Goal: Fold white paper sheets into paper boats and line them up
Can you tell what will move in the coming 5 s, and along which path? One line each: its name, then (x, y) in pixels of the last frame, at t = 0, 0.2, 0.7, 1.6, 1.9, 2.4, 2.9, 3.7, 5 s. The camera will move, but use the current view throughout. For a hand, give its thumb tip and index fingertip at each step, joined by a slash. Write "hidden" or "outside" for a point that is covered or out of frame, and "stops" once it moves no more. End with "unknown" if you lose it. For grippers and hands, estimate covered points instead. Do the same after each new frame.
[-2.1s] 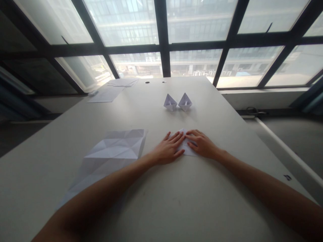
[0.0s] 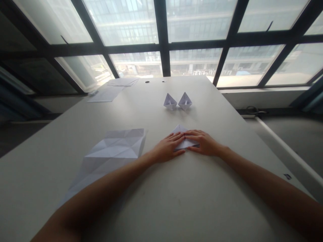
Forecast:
partly folded white paper boat: (182, 139) (182, 139) (182, 136) (182, 136) (182, 136) (182, 135) (182, 135) (182, 136) (182, 131)
right hand: (189, 148)/(182, 137) (189, 148)/(182, 137) (189, 139)/(184, 139) (185, 146)/(180, 134) (185, 148)/(181, 133) (188, 141)/(185, 129) (189, 140)/(187, 128) (188, 144)/(181, 133) (193, 134)/(188, 135)

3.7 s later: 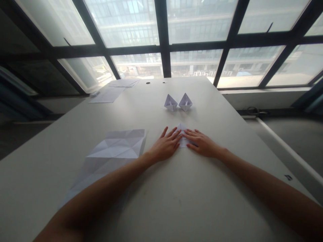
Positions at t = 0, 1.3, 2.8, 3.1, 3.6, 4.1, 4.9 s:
left hand: (180, 144)/(185, 135) (175, 136)/(175, 136) (183, 147)/(184, 133) (183, 147)/(186, 136) (184, 148)/(187, 135) (184, 148)/(186, 136) (181, 143)/(176, 131)
right hand: (188, 145)/(182, 133) (193, 135)/(189, 136) (186, 145)/(181, 134) (189, 138)/(186, 137) (184, 146)/(181, 133) (190, 138)/(195, 127) (185, 144)/(182, 134)

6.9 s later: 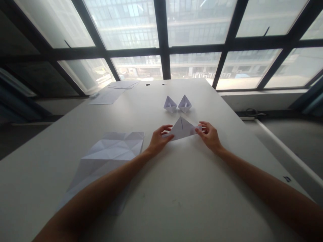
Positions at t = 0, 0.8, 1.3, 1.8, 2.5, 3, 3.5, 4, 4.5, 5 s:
partly folded white paper boat: (182, 129) (182, 126) (187, 128) (190, 124) (190, 124) (189, 125) (190, 125) (187, 126) (184, 124) (182, 124)
left hand: (175, 135)/(172, 127) (173, 133)/(171, 125) (176, 132)/(176, 130) (176, 134)/(173, 134) (175, 133)/(175, 134) (175, 134)/(175, 130) (177, 133)/(177, 133) (177, 132)/(177, 137) (175, 130)/(174, 135) (173, 129)/(173, 134)
right hand: (196, 128)/(199, 122) (202, 125)/(197, 125) (194, 130)/(194, 131) (196, 128)/(198, 130) (195, 128)/(198, 131) (195, 129)/(196, 131) (196, 129)/(197, 130) (193, 131)/(194, 130) (208, 122)/(205, 124) (205, 126)/(205, 126)

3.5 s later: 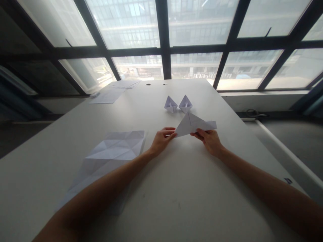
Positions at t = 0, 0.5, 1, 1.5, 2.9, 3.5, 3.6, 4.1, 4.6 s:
partly folded white paper boat: (190, 125) (187, 126) (185, 125) (183, 124) (185, 124) (186, 125) (187, 125) (189, 137) (187, 141)
left hand: (177, 133)/(178, 133) (178, 132)/(178, 137) (175, 131)/(174, 135) (174, 129)/(173, 134) (173, 129)/(173, 134) (174, 130)/(174, 134) (174, 131)/(175, 135) (179, 146)/(186, 137) (182, 152)/(188, 143)
right hand: (197, 129)/(197, 130) (194, 131)/(194, 130) (208, 123)/(206, 125) (206, 126)/(206, 126) (204, 125)/(205, 125) (202, 126)/(202, 128) (203, 125)/(202, 127) (203, 130)/(202, 130) (198, 134)/(196, 136)

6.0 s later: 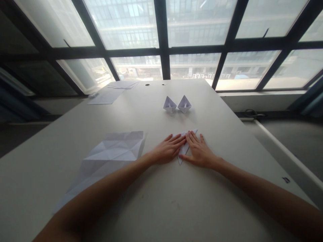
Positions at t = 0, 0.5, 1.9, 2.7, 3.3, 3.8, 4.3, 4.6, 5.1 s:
left hand: (180, 149)/(188, 139) (181, 150)/(188, 140) (185, 155)/(185, 138) (184, 153)/(187, 140) (184, 153)/(187, 140) unknown
right hand: (180, 155)/(186, 134) (178, 157)/(183, 134) (192, 138)/(192, 128) unknown

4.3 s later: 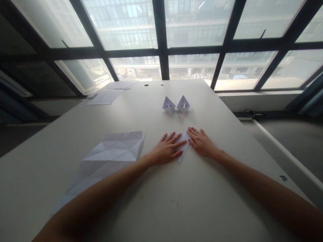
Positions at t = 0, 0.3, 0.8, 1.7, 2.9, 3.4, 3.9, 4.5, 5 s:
partly folded white paper boat: (183, 142) (183, 142) (182, 142) (179, 136) (183, 139) (182, 143) stops
left hand: (183, 152)/(187, 141) (182, 151)/(186, 139) (180, 147)/(186, 142) (179, 144)/(177, 136) (174, 139)/(180, 129) (172, 143)/(181, 134) (181, 149)/(181, 133) (181, 149)/(184, 136) (182, 152)/(183, 135)
right hand: (190, 140)/(186, 131) (190, 139)/(190, 129) (189, 140)/(188, 130) (187, 142)/(184, 133) (192, 134)/(186, 129) (189, 144)/(177, 138) (184, 152)/(176, 140) (186, 144)/(183, 133) (183, 153)/(179, 135)

